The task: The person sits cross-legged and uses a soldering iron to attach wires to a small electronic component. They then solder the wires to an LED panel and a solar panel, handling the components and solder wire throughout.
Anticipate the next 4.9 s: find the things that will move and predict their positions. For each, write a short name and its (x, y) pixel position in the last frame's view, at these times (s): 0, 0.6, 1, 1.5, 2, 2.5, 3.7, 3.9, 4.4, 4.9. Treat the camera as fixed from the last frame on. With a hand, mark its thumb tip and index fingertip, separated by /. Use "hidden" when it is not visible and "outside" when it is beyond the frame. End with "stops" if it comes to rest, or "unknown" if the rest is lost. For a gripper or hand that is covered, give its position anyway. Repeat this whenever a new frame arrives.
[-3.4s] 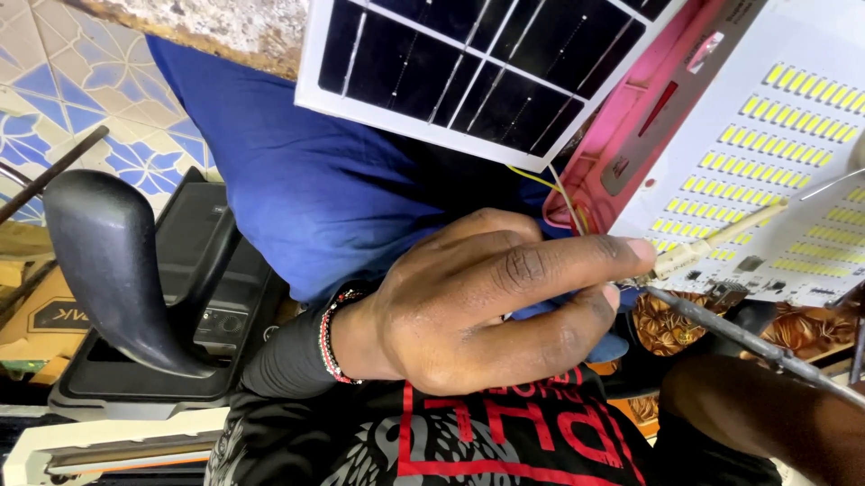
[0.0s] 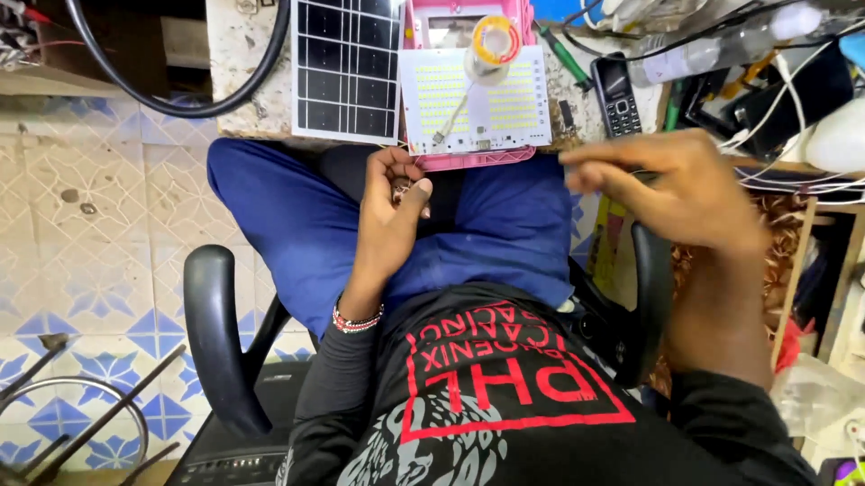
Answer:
black keypad mobile phone: (616, 97) (622, 81) (623, 75) (624, 93) (616, 112) stops
small metal blade: hidden hidden hidden hidden (601, 117) (615, 147) (469, 167) (466, 165) (459, 158) (448, 165)
small bundle of thin copper wire: (403, 190) hidden hidden hidden (403, 179) (402, 185) (397, 187) (399, 189) (394, 182) (388, 177)
left hand: (425, 185)/(410, 161) (422, 174)/(422, 163) (422, 175)/(424, 165) (421, 176)/(423, 165) (422, 175)/(425, 166) (423, 177)/(427, 171) (421, 165)/(422, 172) (422, 166)/(423, 174) (423, 159)/(421, 164) (407, 160)/(415, 161)
right hand: (581, 150)/(566, 140) (603, 99)/(625, 75) (589, 114)/(593, 88) (585, 153)/(598, 113) (587, 159)/(599, 126) (625, 149)/(638, 147) (477, 179)/(479, 170) (476, 176)/(479, 169) (463, 167)/(475, 162) (454, 179)/(465, 172)

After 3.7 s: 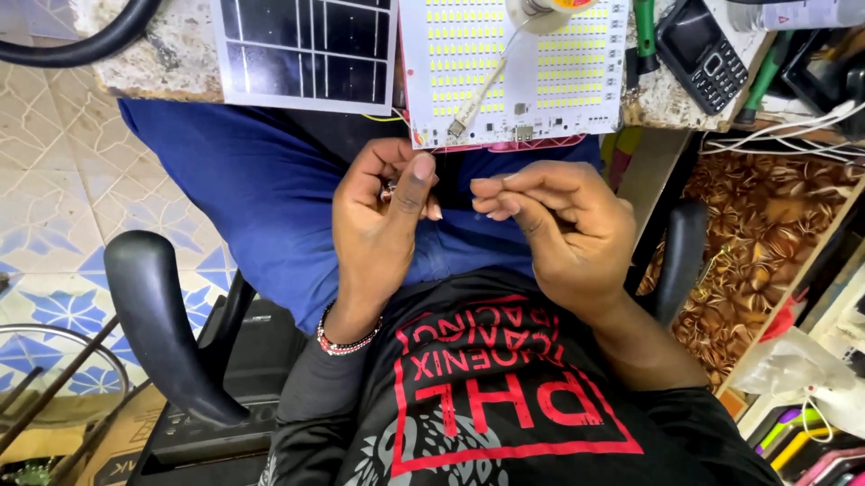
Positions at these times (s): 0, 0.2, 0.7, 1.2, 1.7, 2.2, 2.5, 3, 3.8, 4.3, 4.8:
small metal blade: (500, 178) (496, 175) (484, 159) (464, 160) (441, 166) (447, 165) (449, 165) (465, 154) (484, 129) (487, 123) (492, 124)
small bundle of thin copper wire: (389, 189) (392, 192) (386, 184) (377, 179) (373, 186) (370, 190) (369, 190) (375, 191) (372, 193) (382, 189) (354, 187)
left hand: (426, 162)/(426, 162) (428, 165)/(427, 167) (430, 157)/(425, 156) (406, 160)/(417, 153) (408, 166)/(409, 167) (414, 163)/(416, 168) (411, 164)/(419, 166) (417, 168)/(426, 164) (414, 176)/(411, 168) (421, 170)/(430, 169) (395, 164)/(395, 163)
right hand: (509, 195)/(511, 179) (508, 192)/(511, 177) (489, 172)/(506, 163) (471, 180)/(488, 171) (456, 187)/(476, 173) (461, 186)/(481, 171) (462, 185)/(482, 171) (467, 179)/(471, 167) (445, 157)/(450, 152) (453, 158)/(459, 148) (456, 155)/(458, 149)

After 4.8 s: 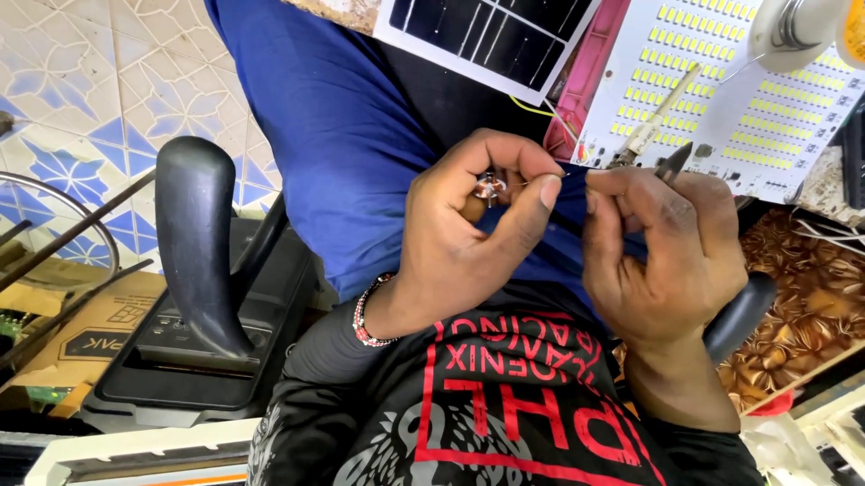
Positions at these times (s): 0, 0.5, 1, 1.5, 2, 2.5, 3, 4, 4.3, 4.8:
narrow circuit strip with USB connector: (653, 121) (653, 121) (653, 121) (653, 121) (644, 127) (774, 399) (720, 478) outside outside outside
small metal blade: (673, 163) (774, 227) (820, 307) hidden hidden hidden hidden hidden hidden hidden
small bundle of thin copper wire: (492, 186) outside hidden hidden hidden hidden hidden hidden hidden hidden
left hand: (553, 178)/(550, 175) outside outside outside (650, 138)/(622, 117) (769, 434)/(741, 394) outside outside outside outside
right hand: (607, 181)/(611, 174) (701, 259)/(687, 212) (781, 324)/(758, 271) (807, 197)/(803, 163) (833, 214)/(853, 180) (777, 418)/(751, 296) (701, 411)/(679, 358) outside outside/(685, 468) outside/(685, 476)

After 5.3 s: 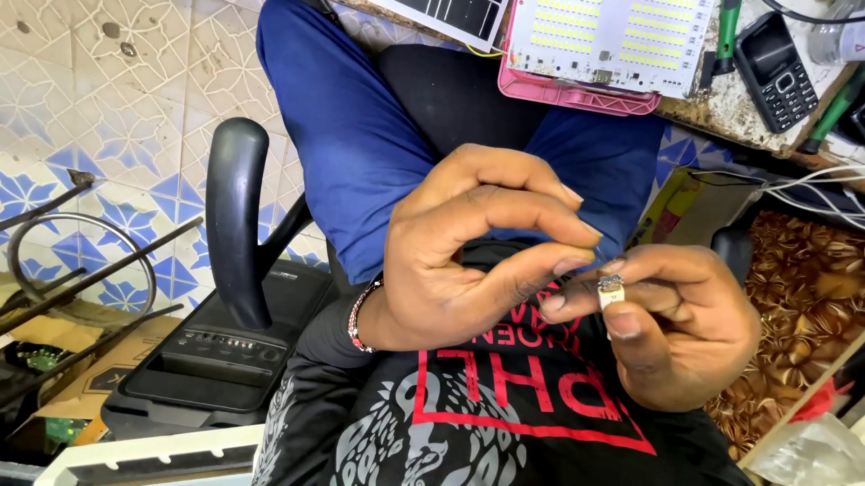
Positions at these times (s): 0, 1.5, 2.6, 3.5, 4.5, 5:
narrow circuit strip with USB connector: (611, 289) (559, 159) (571, 236) (578, 287) hidden hidden
left hand: (576, 250)/(579, 229) (542, 103)/(541, 91) (542, 61)/(539, 75) (547, 58)/(549, 69) (551, 60)/(549, 67) (541, 40)/(549, 62)
right hand: (619, 301)/(622, 268) (550, 178)/(557, 182) (562, 246)/(574, 264) (569, 297)/(587, 320) (569, 208)/(558, 235) (557, 169)/(577, 213)

